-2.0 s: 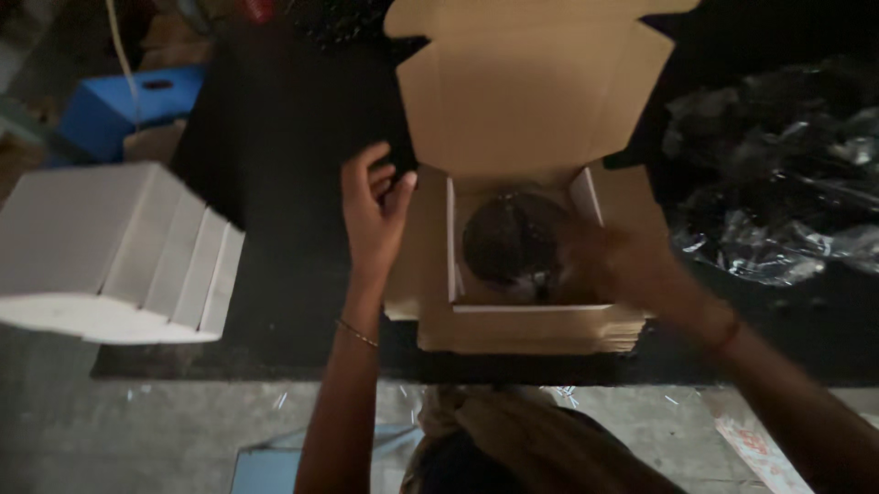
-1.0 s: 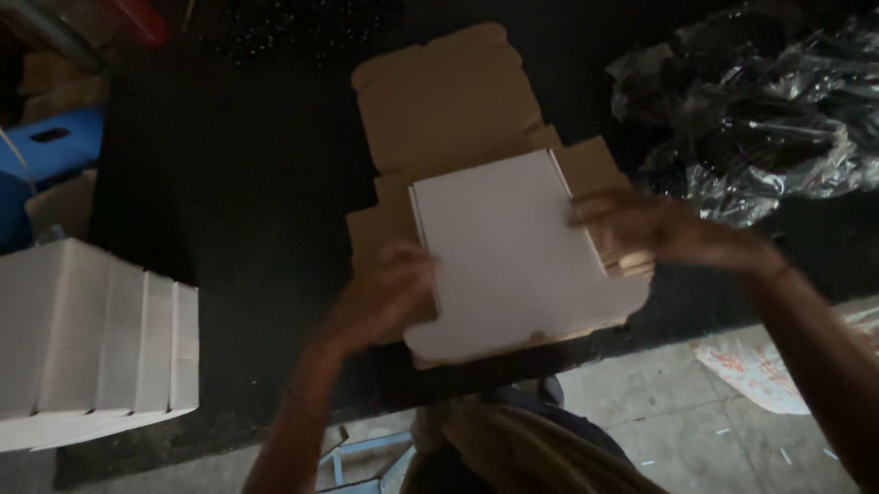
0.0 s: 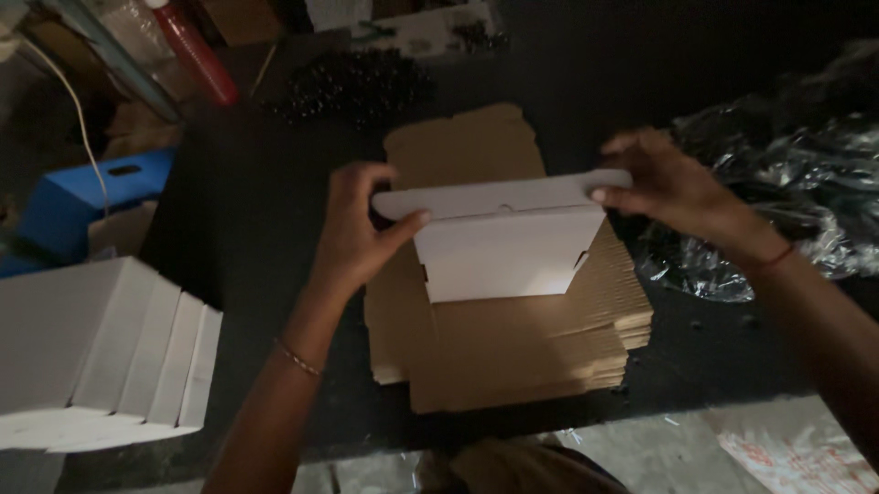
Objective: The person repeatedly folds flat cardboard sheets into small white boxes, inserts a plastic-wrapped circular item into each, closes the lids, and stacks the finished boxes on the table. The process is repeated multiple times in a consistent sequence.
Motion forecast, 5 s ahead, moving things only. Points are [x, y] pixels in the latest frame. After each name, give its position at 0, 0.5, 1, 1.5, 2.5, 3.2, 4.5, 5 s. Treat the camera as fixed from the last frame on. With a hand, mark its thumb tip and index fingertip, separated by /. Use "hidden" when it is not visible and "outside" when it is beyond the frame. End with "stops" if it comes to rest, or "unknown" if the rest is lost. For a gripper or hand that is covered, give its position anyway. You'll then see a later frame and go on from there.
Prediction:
white cardboard mailer box: [501, 236] [505, 241] [506, 240] [512, 242] [511, 233] [527, 248] outside outside
left hand: [429, 218]/[394, 181] [396, 191]/[389, 213] [402, 171]/[399, 194] [412, 194]/[416, 181] [425, 254]/[417, 240] [510, 267]/[507, 196] [84, 370]/outside [29, 374]/outside
right hand: [594, 195]/[600, 162] [625, 170]/[615, 167] [616, 175]/[605, 166] [617, 199]/[615, 183] [606, 266]/[618, 232] [667, 346]/[671, 351] [123, 213]/[136, 217] [126, 201]/[139, 208]

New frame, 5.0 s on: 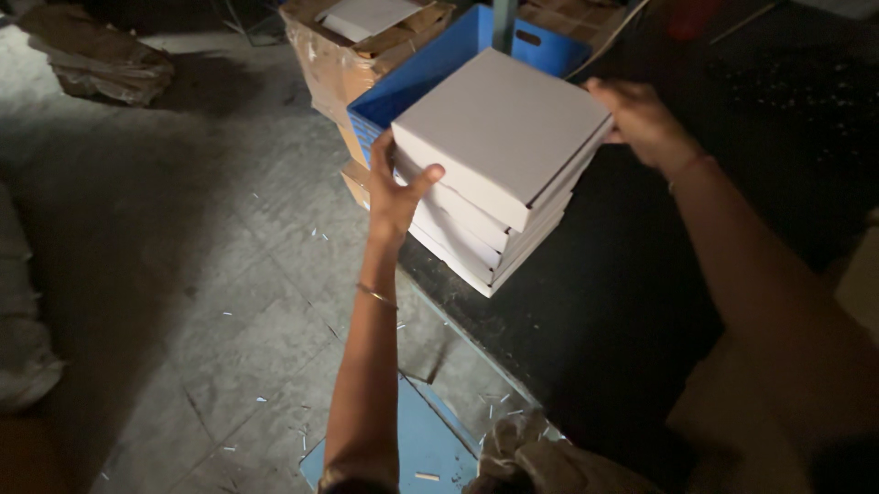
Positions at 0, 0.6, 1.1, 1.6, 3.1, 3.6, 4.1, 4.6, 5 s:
white cardboard mailer box: [501, 134] [492, 147] [583, 191] stops
white cardboard mailer box: [824, 364] [824, 364] outside outside outside outside outside outside outside
left hand: [445, 168]/[399, 126] [394, 185]/[337, 150] [687, 430]/[664, 368] [657, 406]/[648, 379] outside outside/[856, 469] [821, 463]/[814, 398] [782, 355]/[779, 345] [831, 396]/[823, 354]
right hand: [593, 84]/[582, 93] [587, 123]/[582, 107] outside outside outside outside outside outside outside

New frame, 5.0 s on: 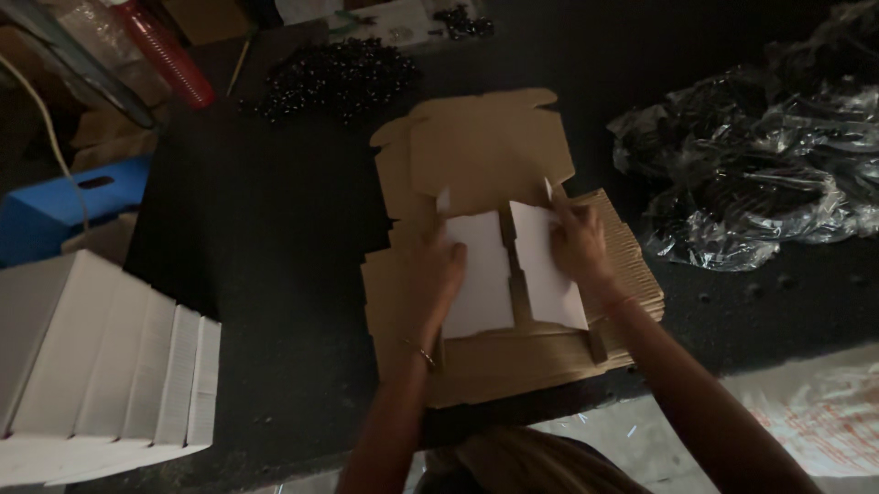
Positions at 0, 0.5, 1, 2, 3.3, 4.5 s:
white cardboard mailer box: [505, 240] [504, 239] [497, 246] [526, 248] [503, 252] [517, 237]
left hand: [456, 249]/[438, 229] [459, 218]/[459, 211] [362, 299]/[371, 287] [495, 384]/[486, 360] [455, 374]/[448, 332] [420, 224]/[423, 227]
right hand: [555, 226]/[552, 197] [537, 204]/[538, 193] [693, 242]/[645, 247] [564, 390]/[567, 359] [535, 389]/[509, 359] [553, 357]/[536, 349]

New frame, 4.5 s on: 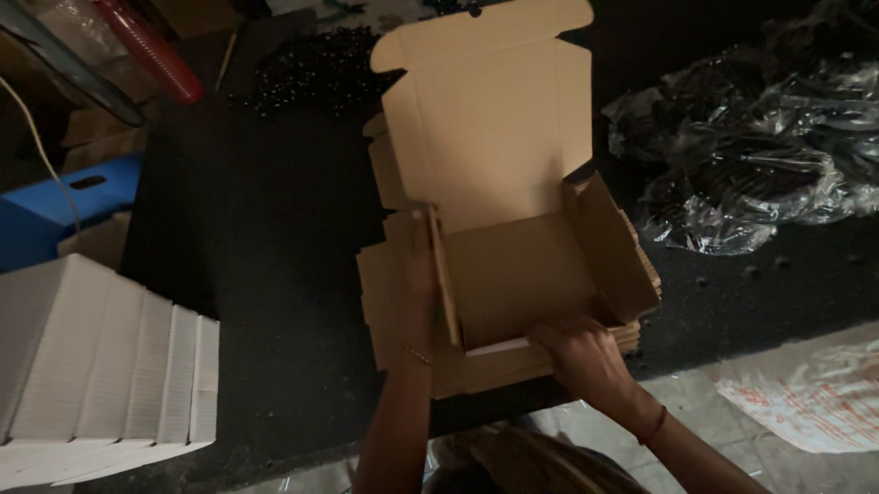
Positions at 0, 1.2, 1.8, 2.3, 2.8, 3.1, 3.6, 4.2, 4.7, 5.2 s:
white cardboard mailer box: [515, 226] [504, 230] [476, 228] [479, 228] [493, 222] [497, 223] [503, 231] [501, 241] [505, 242] [481, 235]
left hand: [417, 217]/[420, 219] [461, 261]/[421, 245] [413, 269]/[396, 255] [441, 274]/[413, 246] [590, 291]/[552, 188] [591, 299]/[561, 203] [606, 303]/[567, 193] [544, 224]/[562, 208] [569, 229]/[585, 228] [553, 232]/[565, 232]
right hand: [553, 345]/[536, 338] [529, 340]/[520, 335] [506, 333]/[495, 327] [509, 335]/[503, 325] [624, 215]/[610, 233] [615, 228]/[584, 233] [607, 242]/[571, 233] [568, 269]/[586, 242] [591, 267]/[598, 260] [570, 279]/[575, 260]

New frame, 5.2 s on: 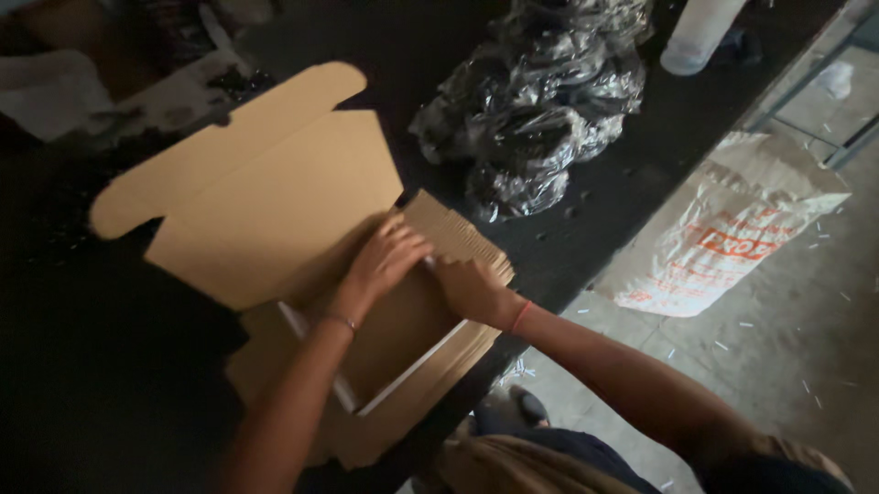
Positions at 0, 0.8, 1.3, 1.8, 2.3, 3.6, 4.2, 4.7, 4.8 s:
white cardboard mailer box: [354, 281] [339, 295] [344, 292] [358, 276] [363, 273] [393, 306] [342, 257] [338, 249] [337, 249]
plastic-wrapped dark disc: [529, 140] [525, 140] [522, 160] [404, 263] [389, 302] hidden hidden hidden hidden
left hand: [414, 250]/[425, 245] [403, 263]/[411, 249] [404, 266]/[409, 246] [278, 325]/[266, 295] [241, 318]/[185, 318] [404, 402]/[348, 360] [265, 285]/[182, 276] [203, 249]/[204, 281] [196, 235]/[206, 267]
right hand: [445, 283]/[443, 265] [562, 168]/[546, 117] [576, 189]/[562, 154] [473, 262]/[456, 240] [409, 265]/[400, 251] [485, 318]/[437, 273] [388, 184]/[377, 140] [389, 141]/[385, 146] [378, 139]/[372, 143]

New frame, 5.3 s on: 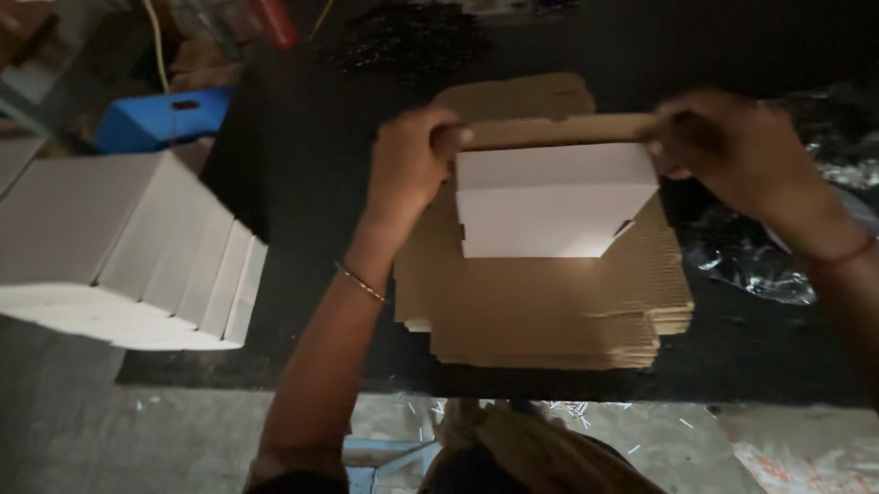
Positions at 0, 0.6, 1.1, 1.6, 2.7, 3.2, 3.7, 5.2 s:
white cardboard mailer box: [552, 192] [543, 201] [540, 197] [558, 198] [93, 185] [74, 191] [65, 198] [65, 198]
flat brown cardboard box blank: [538, 274] [538, 274] [538, 274] [538, 274] [538, 274] [538, 274] [538, 274] [544, 247]
left hand: [466, 132]/[457, 129] [457, 212]/[451, 173] [472, 207]/[452, 187] [491, 227]/[492, 151] outside outside [104, 325]/[25, 321] [384, 302]/[382, 285]
right hand: [665, 143]/[662, 119] [635, 204]/[645, 157] [629, 226]/[652, 195] [600, 374]/[587, 360] [161, 106]/[180, 96] [169, 111]/[185, 109] [236, 193]/[250, 158] [695, 281]/[694, 255]

